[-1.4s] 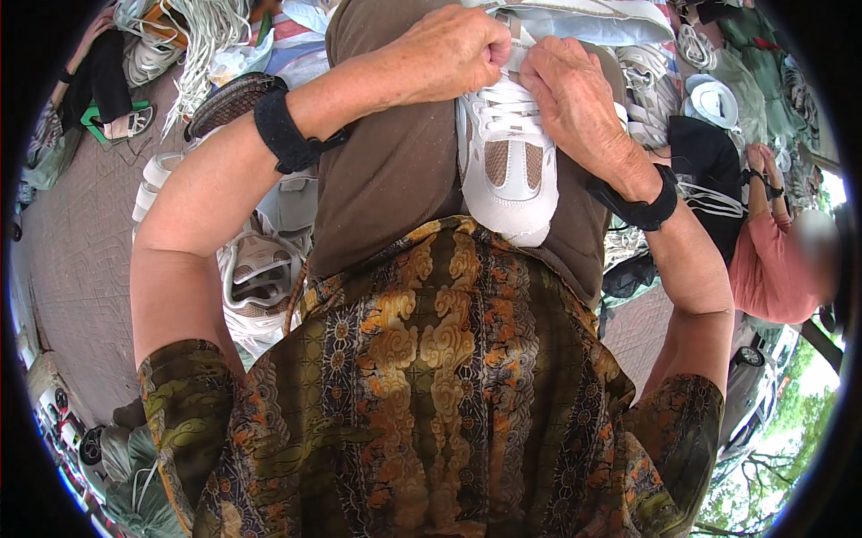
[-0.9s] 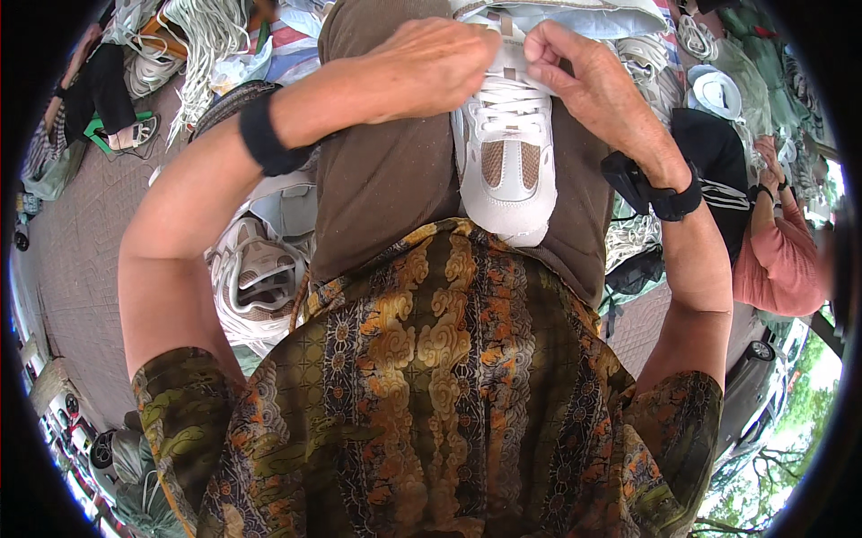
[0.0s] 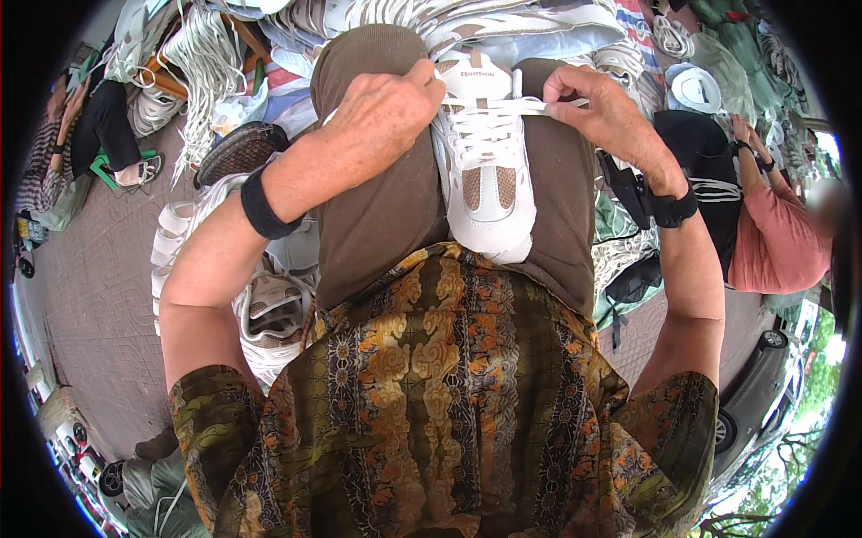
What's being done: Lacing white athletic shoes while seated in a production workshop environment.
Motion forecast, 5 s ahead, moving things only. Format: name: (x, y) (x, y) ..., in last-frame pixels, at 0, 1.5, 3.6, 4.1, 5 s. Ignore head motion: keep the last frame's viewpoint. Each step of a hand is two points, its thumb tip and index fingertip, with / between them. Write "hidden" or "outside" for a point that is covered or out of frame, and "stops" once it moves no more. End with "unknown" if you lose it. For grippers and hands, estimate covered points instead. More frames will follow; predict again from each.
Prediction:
white flat shoelace: (483, 118) (477, 119) (483, 112) (492, 120) (446, 113)
left hand: (414, 101)/(422, 92) (195, 140)/(194, 122) (478, 99)/(477, 105) (507, 94)/(496, 100) (285, 170)/(288, 177)
right hand: (554, 108)/(556, 96) (536, 112)/(534, 98) unknown

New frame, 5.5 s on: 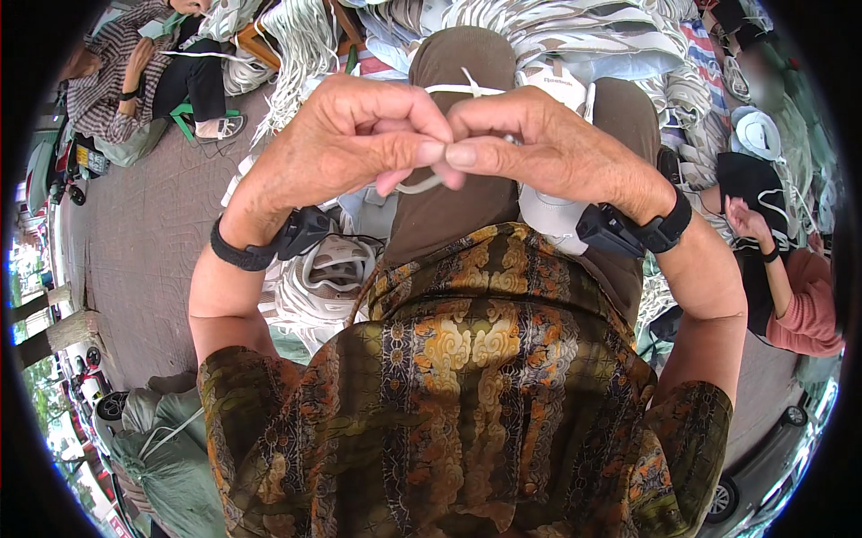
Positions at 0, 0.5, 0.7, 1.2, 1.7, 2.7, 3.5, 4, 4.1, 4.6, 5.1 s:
white flat shoelace: (451, 141) (510, 134) (529, 130) (545, 126) (546, 130) (549, 133) (553, 143) (555, 142) (555, 144) (551, 131) (566, 130)
left hand: (437, 149)/(442, 152) (397, 116)/(405, 109) (510, 117)/(528, 104) (545, 94)/(539, 104) (554, 100)/(538, 100) (542, 101)/(535, 98) (554, 106)/(550, 109) (553, 109)/(550, 109) (555, 110)/(553, 109) (531, 90)/(536, 97) (571, 88)/(577, 97)
right hand: (463, 153)/(457, 154) (560, 151)/(562, 158) (538, 134)/(546, 133) (580, 81)/(572, 87) (574, 98)/(566, 103) (583, 104)/(585, 105) (582, 109)/(579, 100) (595, 108)/(587, 98) (584, 110)/(577, 99) (623, 106)/(615, 93) (759, 214)/(762, 213)

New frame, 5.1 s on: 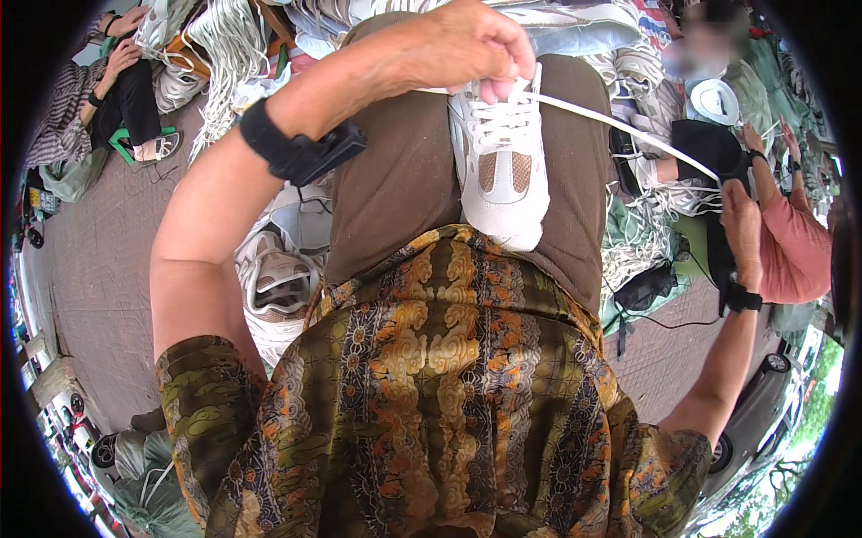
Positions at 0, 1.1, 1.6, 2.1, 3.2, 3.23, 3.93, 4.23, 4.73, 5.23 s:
white and tan sneaker upper: (502, 151) (501, 149) (498, 146) (505, 155) (489, 145) (489, 145) (487, 151) (484, 151) (502, 151) (509, 150)
left hand: (511, 71)/(520, 79) (436, 96)/(447, 86) (417, 80)/(431, 71) (347, 77)/(357, 69) (146, 152)/(145, 142) (150, 142)/(152, 132) (453, 83)/(465, 79) (445, 83)/(453, 83) (451, 92)/(445, 100) (453, 94)/(450, 97)
right hand: (724, 186)/(727, 185) (687, 145)/(685, 141) (705, 144)/(704, 141) (716, 128)/(715, 124) (720, 192)/(717, 183) (707, 180)/(705, 169) (550, 101)/(546, 94) stops

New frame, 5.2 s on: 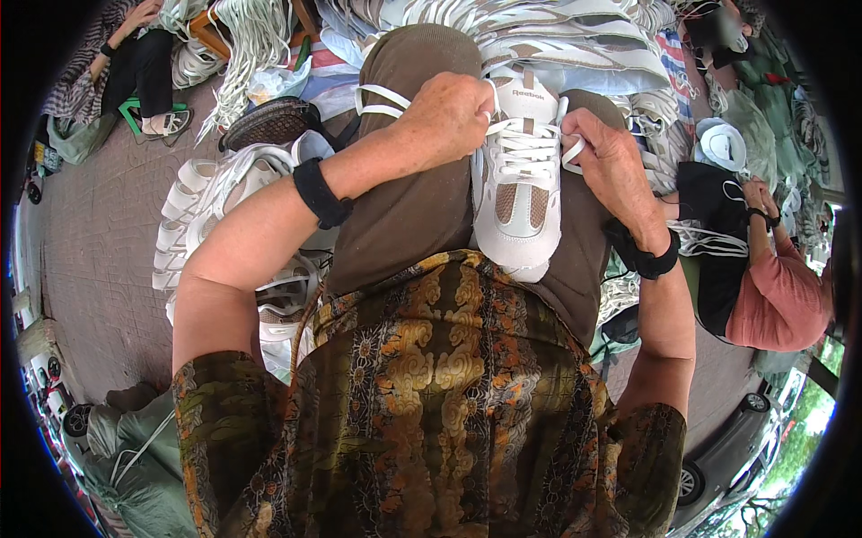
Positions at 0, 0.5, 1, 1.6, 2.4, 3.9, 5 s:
white and tan sneaker upper: (523, 178) (511, 177) (502, 172) (504, 175) (507, 177) (522, 177) (520, 179)
white flat shoelace: (524, 147) (523, 142) (520, 153) (520, 153) (520, 153) (516, 131) (520, 136)
left hand: (480, 117)/(476, 120) (490, 121)/(495, 115) (473, 120)/(500, 105) (472, 119)/(487, 121) (497, 113)/(487, 110) (473, 65)/(475, 60) (386, 107)/(384, 110)
right hand: (574, 134)/(574, 129) (575, 138)/(564, 122) (564, 140)/(547, 116) (565, 133)/(556, 129) (546, 127)/(551, 128) (610, 135)/(593, 106) (587, 112)/(590, 109)

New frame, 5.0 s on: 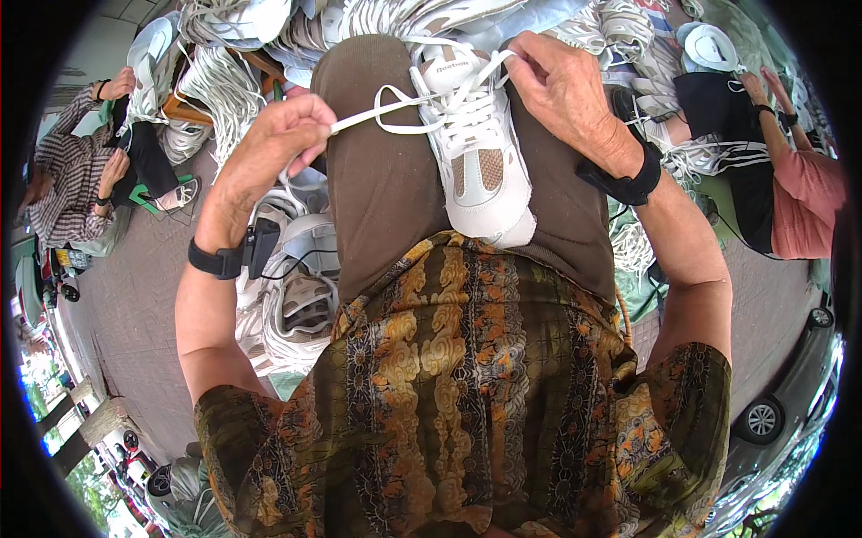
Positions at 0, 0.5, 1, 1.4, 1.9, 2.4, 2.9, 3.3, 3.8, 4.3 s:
left hand: (328, 131)/(329, 133) (214, 154)/(216, 143) (259, 101)/(263, 89) (421, 121)/(421, 124) (411, 87)/(421, 73) (428, 104)/(426, 98) (422, 87)/(422, 76) (392, 91)/(395, 79) (342, 98)/(342, 83) (213, 151)/(214, 143)
right hand: (517, 57)/(521, 53) (508, 96)/(517, 95) (487, 95)/(471, 76) (505, 74)/(513, 71) (617, 37)/(622, 38) (768, 45)/(757, 44) (704, 12)/(688, 3) (612, 51)/(608, 27) (547, 65)/(535, 52) (714, 71)/(708, 61)

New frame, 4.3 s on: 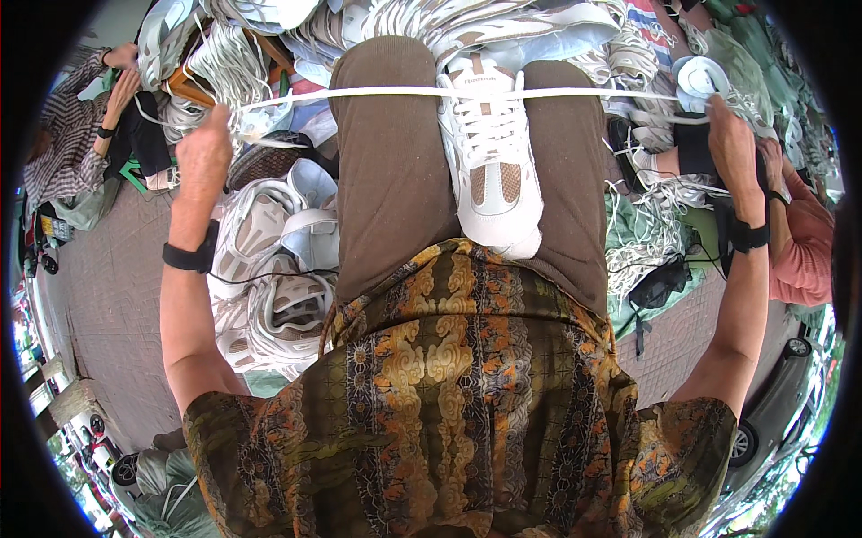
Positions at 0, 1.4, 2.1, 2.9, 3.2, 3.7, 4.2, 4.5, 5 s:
left hand: (220, 130)/(223, 122) (433, 84)/(447, 76) (423, 102)/(435, 95) (444, 92)/(448, 87) (441, 88)/(457, 83) (426, 73)/(456, 59) (447, 106)/(461, 94) (440, 94)/(453, 92) (466, 94)/(462, 86)
right hand: (716, 112)/(712, 102) (542, 98)/(543, 97) (539, 93)/(541, 94) (544, 94)/(544, 97) (538, 96)/(539, 94) (564, 69)/(549, 55) (541, 94)/(521, 82) (539, 94)/(529, 87) (520, 90)/(521, 83)

